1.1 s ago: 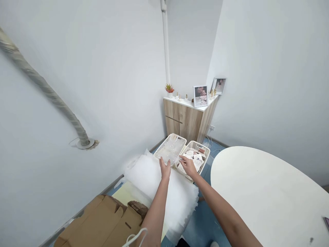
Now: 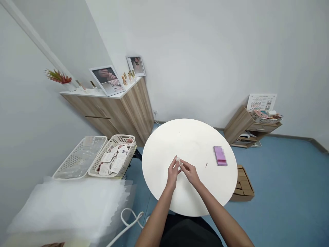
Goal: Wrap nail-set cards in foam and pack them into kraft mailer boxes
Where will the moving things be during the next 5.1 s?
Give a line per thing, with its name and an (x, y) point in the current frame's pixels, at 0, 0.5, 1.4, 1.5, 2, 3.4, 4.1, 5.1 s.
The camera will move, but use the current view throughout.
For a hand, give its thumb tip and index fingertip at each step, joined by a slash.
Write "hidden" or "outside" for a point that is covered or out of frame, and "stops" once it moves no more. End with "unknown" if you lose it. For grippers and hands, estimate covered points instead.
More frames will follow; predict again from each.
small clear plastic hinged case: (178, 162) (183, 171) (181, 168) (181, 168) (185, 169) (185, 169) (185, 169) (181, 168)
white card of press-on nails: hidden hidden hidden hidden hidden (107, 168) (163, 165) (177, 166)
left hand: (178, 161)/(177, 156) (183, 167)/(182, 165) (175, 166)/(176, 168) (175, 168)/(173, 170) (132, 173)/(134, 168) (112, 168)/(114, 167) (162, 166)/(160, 158) (175, 172)/(174, 163)
right hand: (181, 165)/(178, 159) (188, 171)/(184, 166) (190, 165)/(191, 167) (190, 166)/(190, 167) (162, 160)/(163, 158) (121, 163)/(122, 167) (167, 162)/(168, 162) (193, 169)/(192, 168)

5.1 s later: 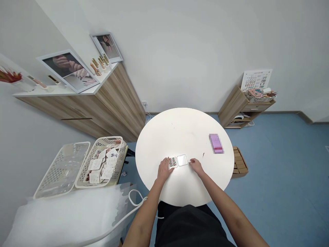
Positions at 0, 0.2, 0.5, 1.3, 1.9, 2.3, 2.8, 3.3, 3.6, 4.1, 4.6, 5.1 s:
small clear plastic hinged case: (178, 161) (177, 161) (178, 160) (178, 163) (177, 164) (178, 152) (178, 148) stops
white card of press-on nails: (173, 163) (173, 162) (174, 162) (178, 163) (177, 156) (177, 152) (177, 148) stops
white foam wrap sheet: (67, 220) (67, 220) (67, 220) (67, 220) (67, 220) (67, 220) (67, 220) (67, 220) (67, 220) (68, 229) (111, 197) (163, 168)
left hand: (172, 167)/(170, 158) (173, 171)/(170, 162) (174, 173)/(172, 164) (176, 177)/(177, 166) (177, 175)/(168, 160) (178, 178)/(168, 160) (179, 175)/(170, 160) (122, 212)/(118, 205) (100, 235)/(91, 228) (81, 243)/(89, 234) (125, 212)/(132, 199) (167, 184)/(172, 179)

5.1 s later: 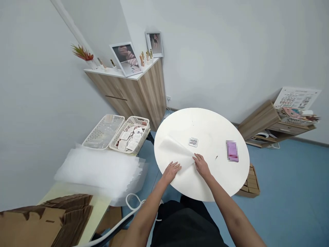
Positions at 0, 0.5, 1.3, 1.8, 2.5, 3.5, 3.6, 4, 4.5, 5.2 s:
small clear plastic hinged case: (193, 142) (193, 142) (193, 143) (195, 152) (192, 158) (193, 161) (192, 160) (191, 160) hidden hidden
white card of press-on nails: (193, 142) (193, 142) (193, 143) (195, 153) hidden hidden hidden hidden hidden hidden
white foam wrap sheet: (176, 155) (177, 157) (176, 153) (187, 152) (192, 154) (192, 159) (192, 158) (191, 159) (192, 161) (189, 157)
left hand: (176, 169)/(182, 168) (168, 171)/(174, 168) (185, 166)/(179, 156) (195, 171)/(193, 159) (186, 167)/(188, 168) (189, 170)/(193, 161) (188, 168)/(192, 161) (187, 165)/(190, 157) (189, 167)/(191, 160) (186, 159)/(183, 160)
right hand: (197, 162)/(192, 158) (198, 158)/(194, 158) (195, 146)/(195, 139) (198, 156)/(195, 147) (199, 172)/(198, 163) (202, 162)/(199, 158) (199, 165)/(195, 160) (198, 166)/(193, 161) (198, 165)/(194, 163) (194, 154)/(190, 152)

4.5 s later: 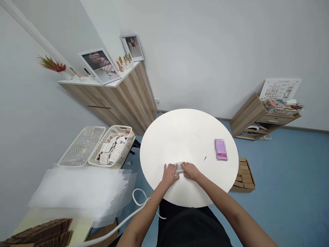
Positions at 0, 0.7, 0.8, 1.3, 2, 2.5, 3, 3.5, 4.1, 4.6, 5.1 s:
white foam wrap sheet: (179, 167) (175, 163) (173, 163) (172, 163) (176, 160) (179, 159) (175, 158) (168, 159) (170, 158) (172, 157) (175, 156)
left hand: (177, 174)/(178, 166) (173, 165)/(171, 167) (171, 165)/(169, 162) (176, 170)/(176, 160) (171, 160)/(172, 157) (176, 171)/(179, 160) (179, 174)/(180, 162) (165, 171)/(168, 168) (171, 158)/(170, 160) (173, 169)/(178, 164) (173, 161)/(179, 155)
right hand: (185, 171)/(182, 168) (181, 159)/(178, 157) (180, 160)/(177, 157) (179, 165)/(177, 159) (179, 160)/(180, 159) (189, 157)/(193, 154) (183, 158)/(184, 161) (176, 166)/(175, 164) (178, 166)/(175, 163) (179, 168)/(178, 156) (179, 162)/(177, 155)

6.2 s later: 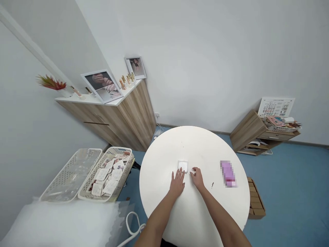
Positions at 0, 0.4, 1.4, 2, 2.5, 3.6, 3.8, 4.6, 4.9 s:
flat kraft mailer box blank: hidden outside hidden hidden hidden (187, 199) (188, 200) (185, 193) (183, 191)
left hand: (184, 182)/(185, 171) (174, 190)/(174, 178) outside outside unknown
right hand: (192, 172)/(192, 169) (186, 177)/(185, 172) outside outside outside (197, 214)/(188, 209) (196, 219)/(191, 216) (197, 184)/(196, 181) (193, 179)/(192, 176)

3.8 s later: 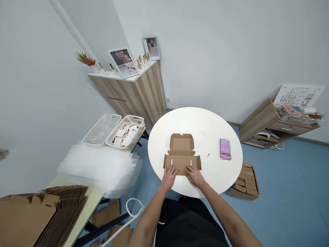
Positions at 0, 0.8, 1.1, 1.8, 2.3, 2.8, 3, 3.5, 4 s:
left hand: (174, 174)/(179, 169) (180, 168)/(183, 161) (177, 168)/(183, 161) (182, 169)/(182, 151) (184, 169)/(182, 153) (186, 168)/(182, 153) (187, 168)/(182, 153) (183, 167)/(182, 153) (183, 167)/(182, 152)
right hand: (187, 173)/(184, 171) (193, 150)/(193, 148) (190, 147)/(190, 146) (192, 153)/(191, 153) (192, 157)/(192, 158) (193, 162)/(194, 163) (193, 162)/(194, 164) (192, 160)/(193, 161) (200, 155)/(196, 160)

